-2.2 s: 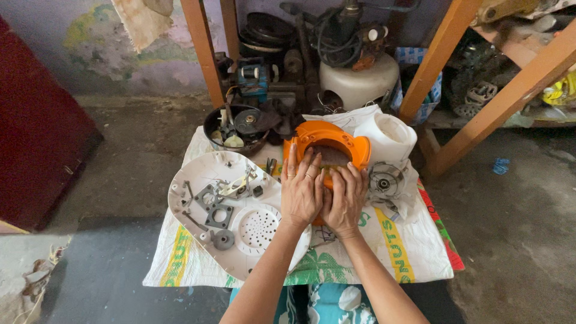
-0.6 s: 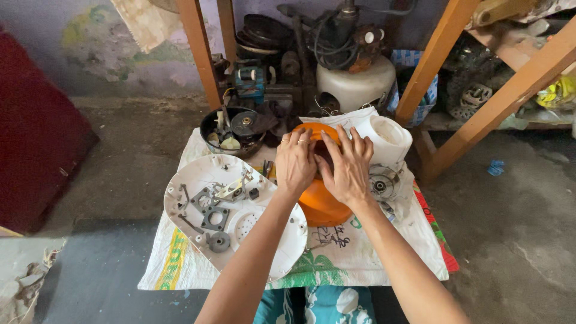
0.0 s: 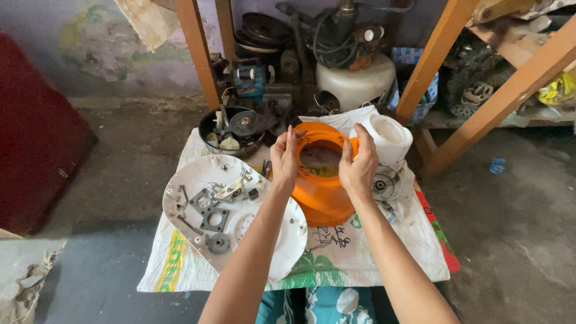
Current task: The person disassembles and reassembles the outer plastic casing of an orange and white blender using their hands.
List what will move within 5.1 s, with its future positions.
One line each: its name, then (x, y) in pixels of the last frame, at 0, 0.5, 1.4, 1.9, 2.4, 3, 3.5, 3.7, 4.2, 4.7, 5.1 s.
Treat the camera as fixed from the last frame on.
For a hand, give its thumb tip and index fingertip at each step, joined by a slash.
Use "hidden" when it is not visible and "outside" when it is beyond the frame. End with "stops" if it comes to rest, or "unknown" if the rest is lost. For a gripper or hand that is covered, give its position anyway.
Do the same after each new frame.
left hand: (292, 131)/(304, 135) (298, 145)/(305, 132) (303, 152)/(304, 149) (299, 151)/(301, 136) (330, 181)/(312, 146) (332, 215)/(323, 175) (323, 158)/(305, 136) (303, 156)/(293, 129) (306, 163)/(298, 140) stops
right hand: (347, 142)/(358, 126) (353, 150)/(354, 138) (333, 154)/(341, 143) (339, 150)/(345, 140) (326, 182)/(330, 154) (330, 212)/(329, 182) (330, 168)/(350, 145) (339, 172)/(364, 142) (346, 152)/(355, 139) (355, 154)/(356, 141) (351, 153)/(353, 141)

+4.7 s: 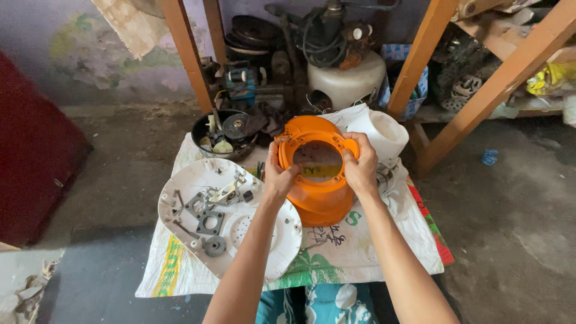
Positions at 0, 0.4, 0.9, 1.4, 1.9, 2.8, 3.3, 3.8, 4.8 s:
round metal motor bracket: (385, 177) (385, 177) (385, 177) (385, 177) (385, 177) (374, 185) (328, 151) (323, 151) (312, 157)
right hand: (346, 150)/(347, 136) (343, 149)/(344, 137) (341, 148)/(343, 135) (343, 161)/(343, 137) (344, 163)/(353, 134) (386, 190)/(391, 179) (348, 144)/(347, 135) (338, 144)/(339, 133) (329, 159)/(341, 116)

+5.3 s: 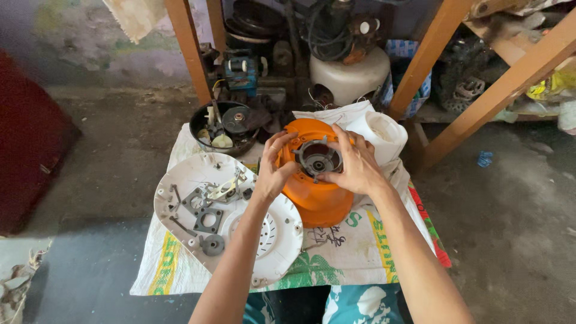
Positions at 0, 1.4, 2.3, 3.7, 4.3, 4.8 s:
round metal motor bracket: (319, 161) (317, 161) (325, 143) (325, 153) (320, 156) (319, 153)
left hand: (295, 166)/(295, 134) (292, 155)/(294, 142) (331, 168)/(308, 124) (319, 170)/(316, 135) (288, 165)/(284, 128) (290, 168)/(288, 137)
right hand: (321, 181)/(337, 125) (326, 183)/(324, 170) (343, 123)/(337, 125) (348, 133)/(345, 128) (329, 170)/(319, 134) (327, 167)/(318, 132)

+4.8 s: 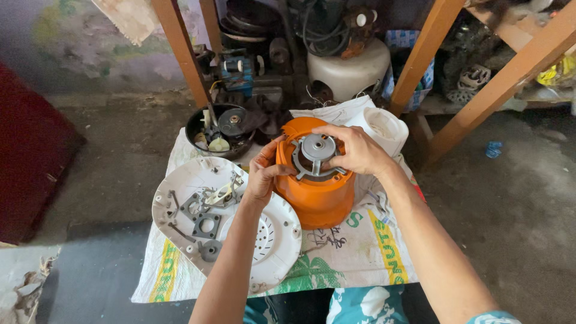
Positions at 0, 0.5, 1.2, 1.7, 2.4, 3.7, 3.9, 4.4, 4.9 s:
orange plastic blender housing: (315, 178) (315, 178) (316, 180) (315, 179) (319, 176) (317, 193) stops
white plastic blender top cover: (382, 132) (382, 132) (382, 132) (382, 132) (378, 132) (318, 134) (313, 138) (318, 145) (323, 143)
left hand: (288, 171)/(285, 139) (288, 172)/(284, 138) (296, 175)/(284, 142) (303, 174)/(285, 141) (307, 173)/(288, 140) (305, 176)/(288, 143) (302, 176)/(290, 143) (297, 177)/(288, 143) (287, 179)/(287, 143)
right hand: (326, 168)/(315, 132) (327, 165)/(314, 128) (315, 171)/(310, 134) (314, 172)/(308, 132) (364, 157)/(379, 128) (309, 153)/(322, 125) (306, 161)/(318, 132) stops

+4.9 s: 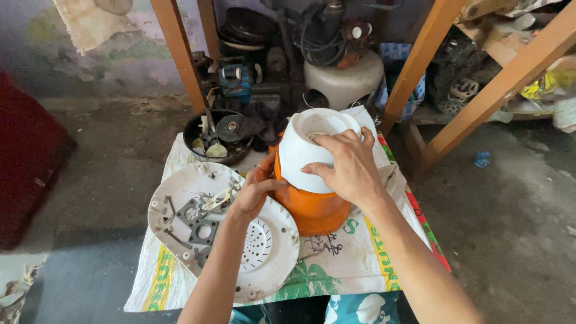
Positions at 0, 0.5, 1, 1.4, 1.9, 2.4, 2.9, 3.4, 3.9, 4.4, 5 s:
left hand: (283, 185)/(283, 151) (266, 139)/(283, 130) (278, 129)/(281, 118) (282, 122)/(287, 114) (275, 122)/(285, 121) (277, 118)/(294, 115) (278, 116)/(295, 113) (279, 124)/(291, 119) (276, 137)/(287, 127) (273, 139)/(282, 135) (267, 163)/(272, 156)
right hand: (303, 170)/(314, 140) (379, 136)/(361, 110) (374, 125)/(344, 116) (374, 128)/(346, 114) (370, 128)/(346, 114) (376, 132)/(351, 114) (378, 129)/(348, 115) (375, 129)/(346, 115) (375, 131)/(345, 119) (372, 131)/(345, 123) (335, 134)/(336, 111)

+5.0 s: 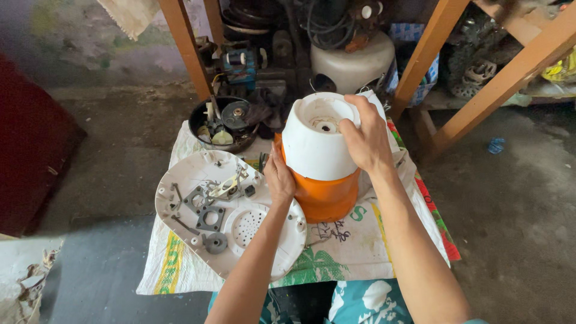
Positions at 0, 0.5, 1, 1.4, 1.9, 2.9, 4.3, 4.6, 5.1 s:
white plastic blender top cover: (321, 136) (323, 136) (326, 137) (326, 137) (327, 138) (325, 138) (337, 130) (333, 126) (331, 127)
left hand: (275, 150)/(280, 142) (278, 152)/(282, 146) (277, 151)/(283, 145) (278, 150)/(282, 145) (278, 150)/(285, 147) (276, 152)/(282, 149) (295, 100)/(291, 93) (276, 117)/(283, 113) (265, 140)/(278, 124)
right hand: (345, 119)/(347, 95) (352, 123)/(348, 102) (355, 125)/(349, 101) (355, 125)/(350, 102) (361, 135)/(354, 107) (355, 124)/(352, 102) (383, 117)/(362, 111) (383, 101)/(358, 100) (378, 89)/(352, 92)

